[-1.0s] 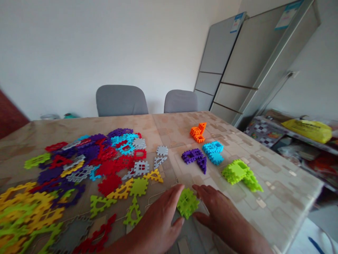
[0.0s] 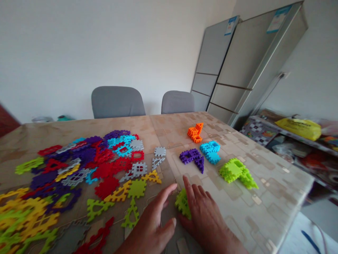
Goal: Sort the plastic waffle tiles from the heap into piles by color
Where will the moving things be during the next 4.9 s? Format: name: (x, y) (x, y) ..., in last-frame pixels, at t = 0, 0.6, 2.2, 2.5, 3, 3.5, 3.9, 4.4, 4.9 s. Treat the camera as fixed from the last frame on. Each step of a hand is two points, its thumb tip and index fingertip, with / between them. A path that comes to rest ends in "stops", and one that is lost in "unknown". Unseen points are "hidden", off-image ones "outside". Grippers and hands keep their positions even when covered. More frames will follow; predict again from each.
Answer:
small stack of green square tiles: (184, 203) (237, 195) (242, 186) (242, 186) (243, 185) stops
left hand: (169, 220)/(174, 187) (172, 227)/(182, 196) unknown
right hand: (186, 213)/(181, 180) (236, 199)/(238, 187) (238, 190)/(245, 185) (240, 189)/(245, 187) (244, 198)/(250, 199) (250, 202)/(251, 207) (247, 199)/(249, 205) (247, 195)/(248, 202) (221, 152)/(220, 158)

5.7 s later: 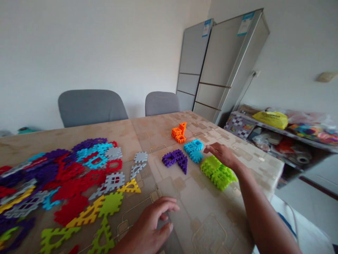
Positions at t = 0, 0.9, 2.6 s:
right hand: (206, 146)/(204, 155) (196, 147)/(201, 163) (194, 168)/(192, 174)

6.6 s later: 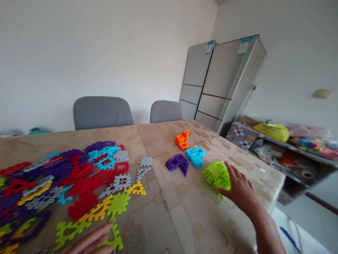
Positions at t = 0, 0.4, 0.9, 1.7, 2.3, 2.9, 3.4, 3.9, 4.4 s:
green triangle tile: (112, 236) (112, 236) (112, 236) (112, 236) (109, 246) outside outside outside outside
solid green square tile: (119, 203) (119, 203) (119, 203) (119, 203) (119, 203) (119, 203) (119, 203) (118, 209) (118, 226)
right hand: (221, 186)/(224, 162) (222, 185)/(226, 163) (201, 158)/(194, 152) (129, 212)/(114, 210) outside/(103, 242) outside outside (126, 219)/(114, 201) (134, 226)/(111, 210)

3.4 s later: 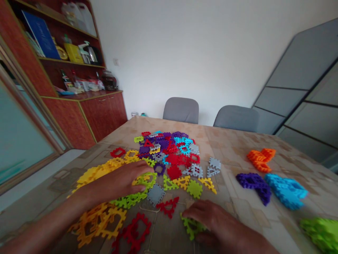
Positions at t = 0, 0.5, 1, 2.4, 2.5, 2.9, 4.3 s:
green triangle tile: (192, 226) (197, 233) stops
green square frame tile: (144, 181) (181, 236) (180, 232) stops
solid green square tile: (195, 188) (194, 189) (196, 202) (201, 206) stops
green square frame tile: hidden (141, 188) (141, 188) (141, 188) (141, 188) (158, 185) (172, 196)
green triangle tile: (169, 183) (169, 183) (169, 183) (169, 183) (171, 187) hidden (184, 195)
left hand: (144, 187)/(154, 172) outside/(188, 235) (142, 169)/(150, 157) (136, 163)/(141, 158) (135, 169)/(142, 159) (134, 165)/(143, 156) (140, 169)/(139, 164)
right hand: (201, 239)/(182, 226) (199, 201)/(192, 181) (206, 212)/(191, 186) (193, 199)/(181, 189) (180, 201)/(169, 191) (159, 198)/(153, 178) (159, 177)/(157, 177)

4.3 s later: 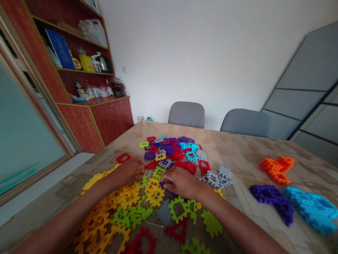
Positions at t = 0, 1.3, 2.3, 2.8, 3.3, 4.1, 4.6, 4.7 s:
green square tile with arched hole: (159, 174) (160, 175) (205, 194) (214, 212) (218, 206) (191, 244) (197, 248) (203, 237)
green four-pane window tile: (143, 181) (143, 181) (141, 181) (141, 181) (142, 177) (163, 182) outside outside
left hand: (145, 176)/(145, 171) (142, 174)/(141, 174) (138, 186)/(147, 176) (132, 184)/(141, 177) (142, 183)/(146, 174) (165, 193)/(166, 170) outside/(184, 235) outside/(184, 244)
right hand: (165, 186)/(163, 185) (160, 175)/(160, 170) (209, 204)/(195, 188) (222, 221)/(203, 202) (220, 216)/(206, 194) outside/(180, 209) outside/(184, 222) (204, 253)/(191, 222)

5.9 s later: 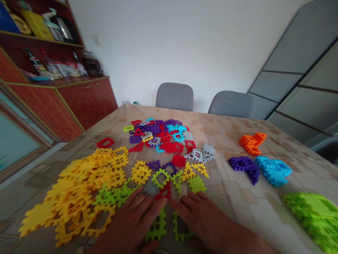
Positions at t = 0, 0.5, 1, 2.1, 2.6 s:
solid green square tile: (197, 185) (191, 194) (198, 184) stops
green square tile with arched hole: (183, 226) (189, 214) stops
green four-pane window tile: (156, 226) (157, 226) (157, 225) (156, 214) (156, 214)
left hand: (148, 230)/(168, 203) (153, 237)/(167, 204) (159, 233)/(163, 213) unknown
right hand: (185, 235)/(168, 203) (187, 203)/(172, 187) (165, 187)/(152, 170) (204, 190)/(192, 184) (202, 192)/(190, 178)

